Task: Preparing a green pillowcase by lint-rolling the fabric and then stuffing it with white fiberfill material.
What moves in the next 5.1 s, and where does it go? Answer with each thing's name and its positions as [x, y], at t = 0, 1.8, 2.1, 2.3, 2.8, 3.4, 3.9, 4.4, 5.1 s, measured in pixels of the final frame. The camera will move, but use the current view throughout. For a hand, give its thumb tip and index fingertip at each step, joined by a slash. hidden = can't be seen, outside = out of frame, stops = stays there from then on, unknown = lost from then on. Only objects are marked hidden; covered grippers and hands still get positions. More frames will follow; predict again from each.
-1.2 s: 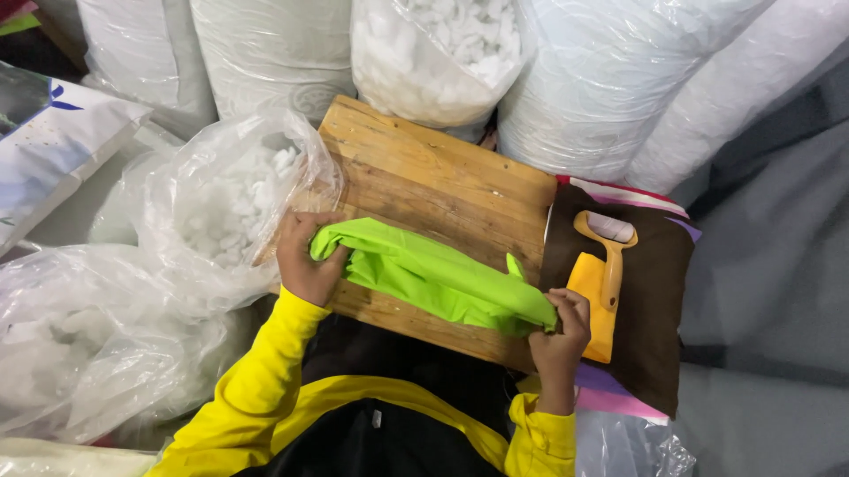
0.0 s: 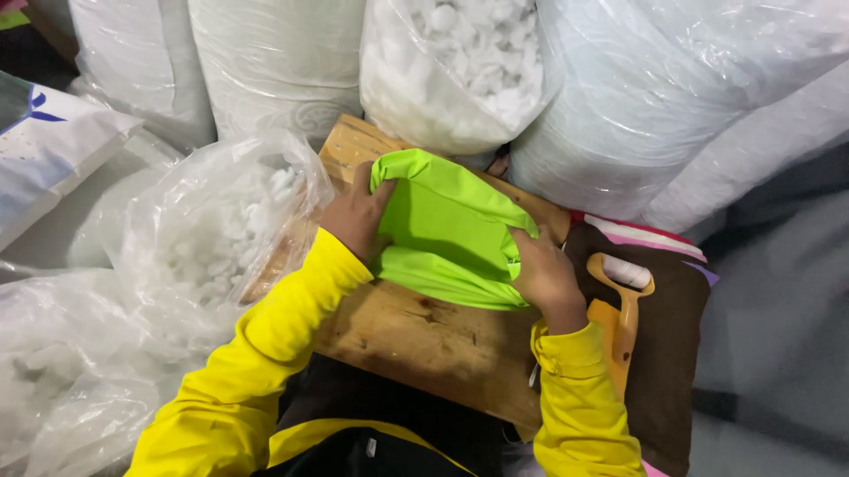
green pillowcase: [448, 232] [469, 272] stops
clump of white fiberfill: hidden [474, 26] outside [563, 108] [433, 235] [449, 277] [470, 283] [465, 275] [467, 276]
left hand: [387, 243]/[395, 179] [459, 11]/[469, 5] unknown
right hand: [515, 279]/[511, 231] [471, 53]/[464, 26] [547, 7]/outside [549, 129]/[576, 131] [449, 265]/[442, 238] [490, 287]/[497, 262] [519, 286]/[535, 275] [494, 286]/[499, 275] [480, 301]/[477, 290]

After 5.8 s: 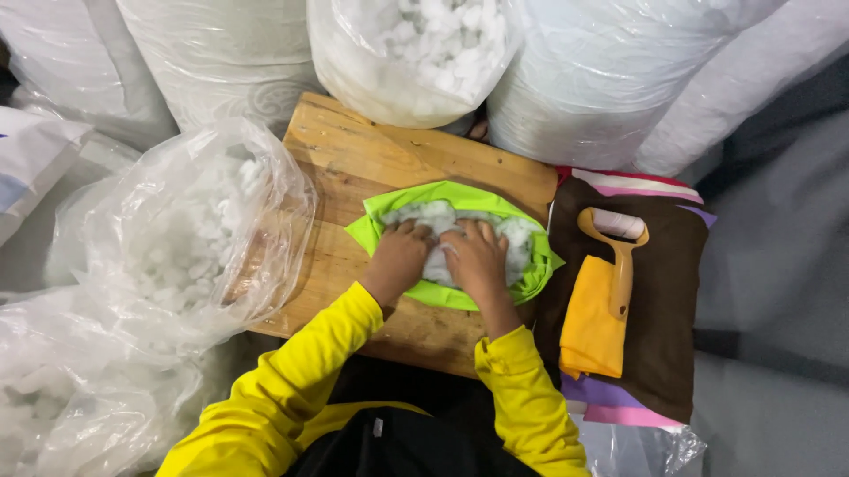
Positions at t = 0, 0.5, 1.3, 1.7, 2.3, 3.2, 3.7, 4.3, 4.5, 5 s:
green pillowcase: [455, 245] [455, 245] [455, 245] [455, 245] [455, 245] [456, 245] [438, 234] [436, 229] [416, 224] [413, 219]
clump of white fiberfill: [451, 242] [468, 237] [454, 242] [459, 251] [463, 255] [480, 249] [442, 242] [422, 227] stops
left hand: [423, 258]/[427, 250] [437, 261]/[445, 252] [449, 271]/[455, 226] [435, 255]/[442, 231] [433, 259]/[430, 247] [396, 242]/[389, 203] [382, 210]/[389, 205] [409, 228]/[417, 215] [387, 226]/[381, 206] [388, 9]/outside
right hand: [450, 255]/[448, 244] [515, 259]/[510, 253] [454, 264]/[456, 249] [480, 238]/[480, 220] [489, 267]/[486, 255] [405, 250]/[401, 242] [464, 281]/[460, 233] [457, 252]/[460, 237] [464, 247]/[458, 236] [440, 83]/outside

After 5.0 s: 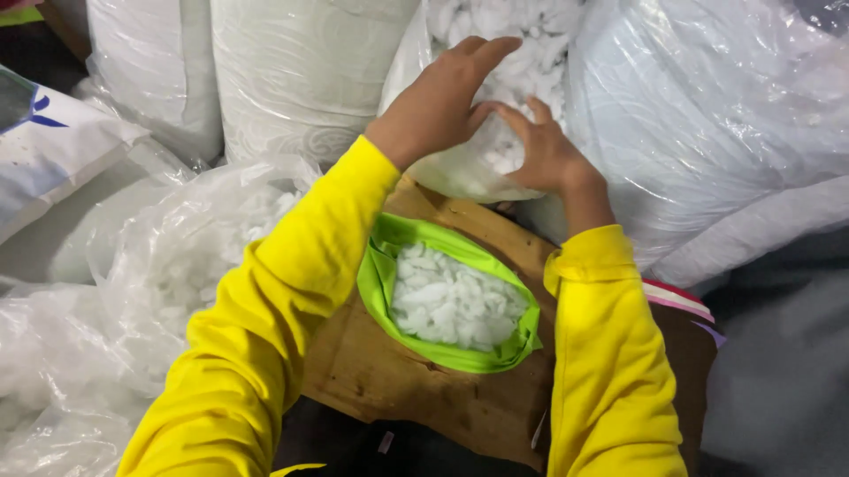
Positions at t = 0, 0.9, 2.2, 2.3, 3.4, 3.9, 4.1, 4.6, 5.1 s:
green pillowcase: [447, 293] [447, 293] [447, 293] [447, 293] [447, 293] [447, 293] [447, 293] [455, 291] [459, 316]
clump of white fiberfill: hidden [567, 139] [453, 306] [457, 306] [450, 288] [464, 294] [464, 293] hidden hidden
left hand: [479, 113]/[514, 51] [552, 214]/[617, 46] [452, 302]/[454, 282] [440, 293]/[445, 270] [441, 299]/[446, 281] [468, 332]/[496, 279] [464, 327]/[463, 311] [382, 252]/[366, 233] [376, 282]/[364, 273]
right hand: [502, 177]/[496, 101] [559, 142]/[568, 128] [467, 310]/[470, 305] [486, 306]/[487, 303] [474, 314]/[463, 292] [521, 338]/[517, 317] [489, 321]/[484, 306] [566, 331]/[567, 318] [556, 370]/[561, 373]

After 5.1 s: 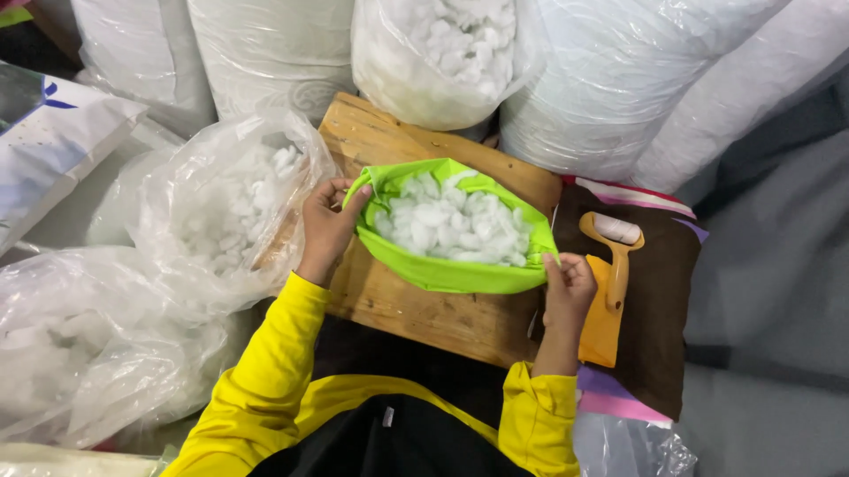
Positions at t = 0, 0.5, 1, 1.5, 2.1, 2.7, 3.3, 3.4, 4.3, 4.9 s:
green pillowcase: [452, 225] [443, 250] [429, 203] stops
clump of white fiberfill: hidden hidden hidden hidden hidden hidden hidden [440, 50] [531, 4] [463, 134]
left hand: [371, 191]/[360, 187] [340, 220]/[337, 225] [422, 259]/[425, 250] [428, 215]/[429, 193] [424, 212]/[428, 191] [426, 201]/[430, 173] [409, 42]/outside [414, 33]/[421, 29] [531, 95]/outside [446, 126]/[445, 85]
right hand: [543, 257]/[548, 259] [548, 278]/[555, 280] [442, 278]/[445, 257] [493, 224]/[486, 209] [482, 225]/[471, 207] [463, 204]/[456, 180] [457, 85]/[429, 54] [451, 92]/[438, 73] [550, 27]/outside [499, 184]/[502, 145]

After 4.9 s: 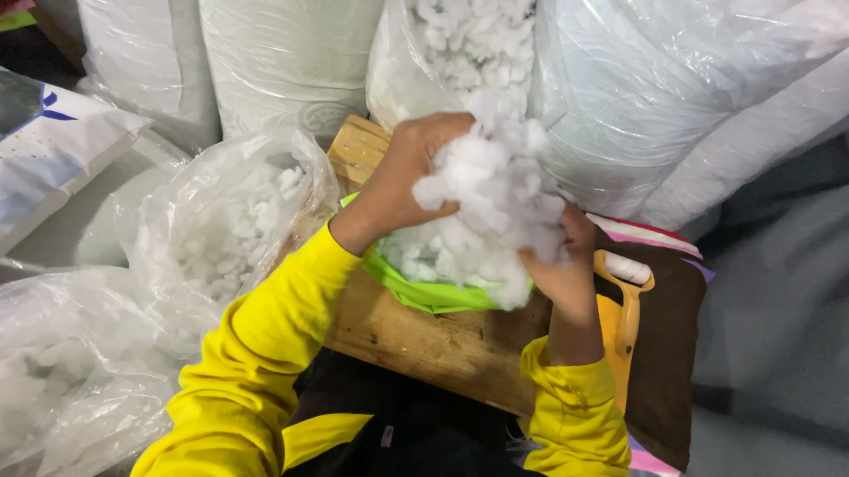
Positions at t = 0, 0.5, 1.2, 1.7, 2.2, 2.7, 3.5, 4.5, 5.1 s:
green pillowcase: [438, 258] [438, 258] [438, 258] [438, 258] [438, 258] [438, 258] [438, 258] [443, 253] [466, 338]
clump of white fiberfill: [494, 192] [509, 240] [491, 244] [422, 209] [402, 209] [478, 239] [472, 230] hidden hidden
left hand: [481, 191]/[481, 147] [505, 70]/outside [472, 218]/[491, 209] [430, 203]/[429, 191] [426, 198]/[415, 193] [445, 255]/[457, 201] [435, 258]/[450, 201] [368, 235]/[348, 220] [397, 296]/[390, 276]
right hand: [525, 241]/[531, 201] [509, 226]/[516, 225] [495, 252]/[497, 234] [502, 253]/[508, 232] [441, 266]/[447, 227] [500, 237]/[513, 230] [502, 236]/[521, 224] [529, 275]/[537, 260] [554, 357]/[553, 346]

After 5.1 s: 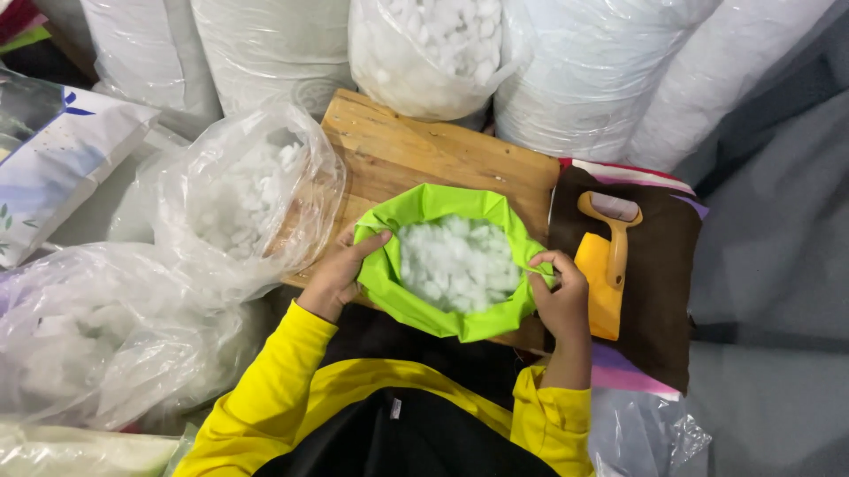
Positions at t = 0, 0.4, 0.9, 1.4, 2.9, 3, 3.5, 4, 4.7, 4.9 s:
green pillowcase: [452, 261] [460, 272] [457, 267] [451, 237] [423, 201] [419, 196] [411, 193] [419, 196] [426, 214] [426, 214]
clump of white fiberfill: hidden hidden hidden hidden hidden hidden [440, 26] [521, 11] [415, 197] [397, 198]
left hand: [386, 226]/[380, 214] [396, 224]/[391, 202] [398, 244]/[391, 214] [409, 217]/[409, 220] [418, 205]/[418, 182] [428, 198]/[427, 181] [418, 202]/[421, 195] [427, 210]/[430, 193] [428, 191]/[405, 178] [402, 187]/[369, 174]
right hand: [535, 273]/[533, 263] [548, 280]/[548, 244] [533, 265]/[533, 249] [481, 232]/[483, 218] [466, 135]/[460, 115] [455, 60]/[450, 40] [431, 48]/[435, 47] [504, 34]/[523, 18] [420, 238]/[422, 216] [452, 226]/[449, 215]

